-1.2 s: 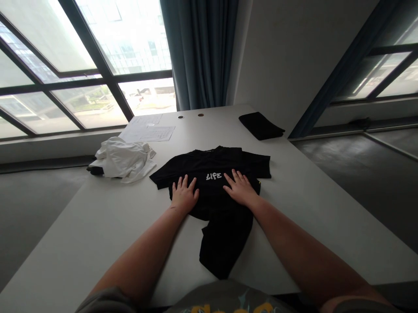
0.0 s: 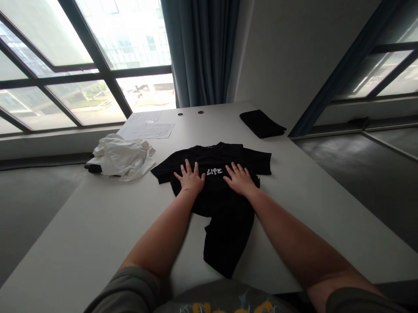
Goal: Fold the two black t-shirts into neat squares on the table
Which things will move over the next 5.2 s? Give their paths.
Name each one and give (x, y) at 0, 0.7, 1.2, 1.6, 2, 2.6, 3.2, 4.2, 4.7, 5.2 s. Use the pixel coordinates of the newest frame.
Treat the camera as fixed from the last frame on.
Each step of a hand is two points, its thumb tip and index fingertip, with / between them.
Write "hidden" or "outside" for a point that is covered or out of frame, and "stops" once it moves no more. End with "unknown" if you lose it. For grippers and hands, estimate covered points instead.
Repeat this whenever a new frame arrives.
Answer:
black t-shirt with white LIFE print: (218, 195) (218, 194) (218, 193) (218, 191) (217, 188) stops
left hand: (205, 173)/(196, 163) (205, 163)/(197, 157) (205, 153)/(197, 148) (203, 149)/(198, 143) (203, 145)/(198, 140) (202, 144)/(197, 137) (204, 145)/(202, 140) (200, 146)/(192, 142) (188, 148)/(179, 144) (183, 148)/(176, 145)

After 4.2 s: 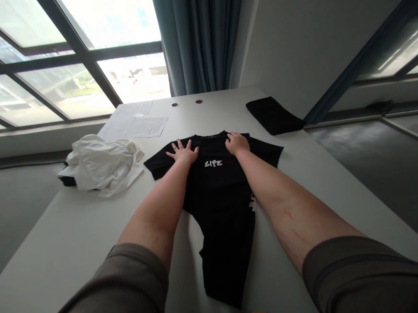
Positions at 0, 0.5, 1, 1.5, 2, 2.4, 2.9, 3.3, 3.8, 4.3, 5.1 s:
black t-shirt with white LIFE print: (218, 196) (216, 194) (216, 195) (214, 193) (215, 193) (216, 191) (216, 194) (217, 199) (214, 205) (216, 207) (217, 208)
left hand: (198, 147)/(189, 141) (182, 150)/(173, 144) (177, 149)/(168, 145) (177, 150)/(169, 145) (173, 151)/(168, 150) (173, 152)/(170, 150) (168, 197)/(167, 187) (186, 215)/(189, 212) (169, 221)/(172, 219) (155, 223)/(159, 220) (169, 222)/(167, 203)
right hand: (227, 139)/(227, 135) (226, 139)/(227, 134) (226, 147)/(226, 136) (255, 151)/(255, 142) (254, 154)/(254, 144) (269, 156)/(273, 147) (272, 174)/(261, 168) (224, 239)/(215, 233) (244, 237)/(258, 246) (275, 236)/(285, 250) (253, 250)/(252, 250)

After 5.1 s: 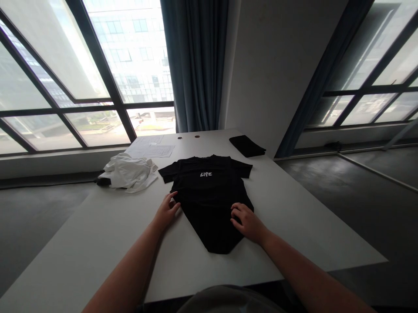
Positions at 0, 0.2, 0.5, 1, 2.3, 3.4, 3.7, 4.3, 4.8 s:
black t-shirt with white LIFE print: (210, 197) (210, 196) (211, 198) (208, 201) (206, 209) (211, 212) stops
right hand: (233, 219)/(232, 219) (235, 215)/(237, 220) (234, 213)/(240, 221) (235, 213)/(242, 222) (244, 226)/(248, 233) (219, 228)/(214, 214) (219, 227)/(216, 211) (222, 204)/(228, 193) (211, 189)/(213, 181)

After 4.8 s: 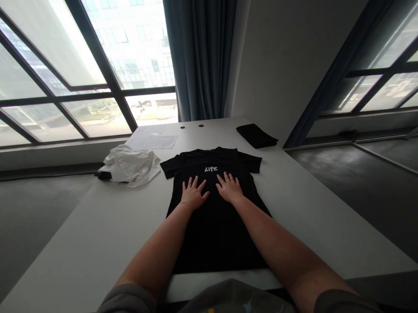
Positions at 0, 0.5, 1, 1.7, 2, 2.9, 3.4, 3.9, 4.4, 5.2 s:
left hand: (210, 193)/(205, 181) (219, 208)/(220, 194) (215, 200)/(208, 187) (223, 197)/(216, 185) (230, 197)/(224, 184) (220, 173)/(213, 164) (220, 175)/(217, 167) (214, 171)/(211, 165) (216, 172)/(211, 165) (206, 163)/(201, 156)
right hand: (217, 184)/(219, 176) (227, 182)/(228, 173) (229, 214)/(220, 195) (240, 226)/(230, 219) (241, 219)/(231, 207) (244, 219)/(234, 208) (232, 187)/(227, 180) (218, 166)/(220, 160) (209, 157)/(208, 155) (209, 158)/(210, 153)

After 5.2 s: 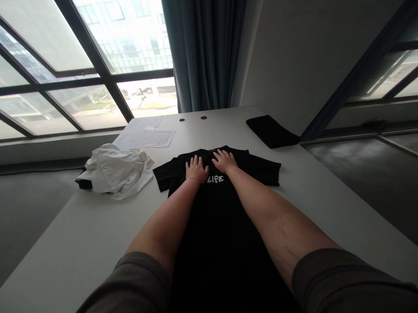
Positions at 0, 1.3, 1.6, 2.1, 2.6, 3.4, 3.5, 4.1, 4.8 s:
left hand: (209, 167)/(202, 157) (191, 158)/(190, 152) (187, 159)/(186, 152) (171, 164)/(172, 157) (159, 172)/(165, 166) (166, 188)/(163, 180) (168, 189)/(165, 179) (167, 188)/(165, 180) (162, 186)/(161, 179)
right hand: (213, 159)/(214, 153) (227, 156)/(230, 149) (226, 156)/(230, 149) (226, 156)/(230, 149) (226, 156)/(230, 149) (229, 157)/(231, 150) stops

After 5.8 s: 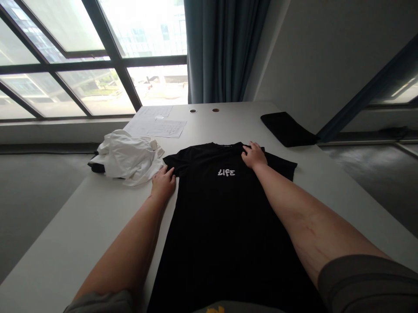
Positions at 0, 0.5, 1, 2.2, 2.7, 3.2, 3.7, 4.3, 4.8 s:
left hand: (174, 175)/(175, 168) (175, 171)/(174, 160) (182, 176)/(185, 164) (186, 175)/(185, 169) (181, 175)/(185, 169) (181, 179)/(190, 176) (184, 177)/(189, 174) (180, 180)/(185, 178) (181, 180)/(188, 179)
right hand: (243, 152)/(244, 146) (232, 147)/(227, 145) (171, 160)/(171, 157) (201, 151)/(205, 146) (204, 158)/(203, 152) (204, 158)/(202, 155) (192, 166)/(188, 161) (193, 163)/(194, 155) (202, 160)/(203, 151)

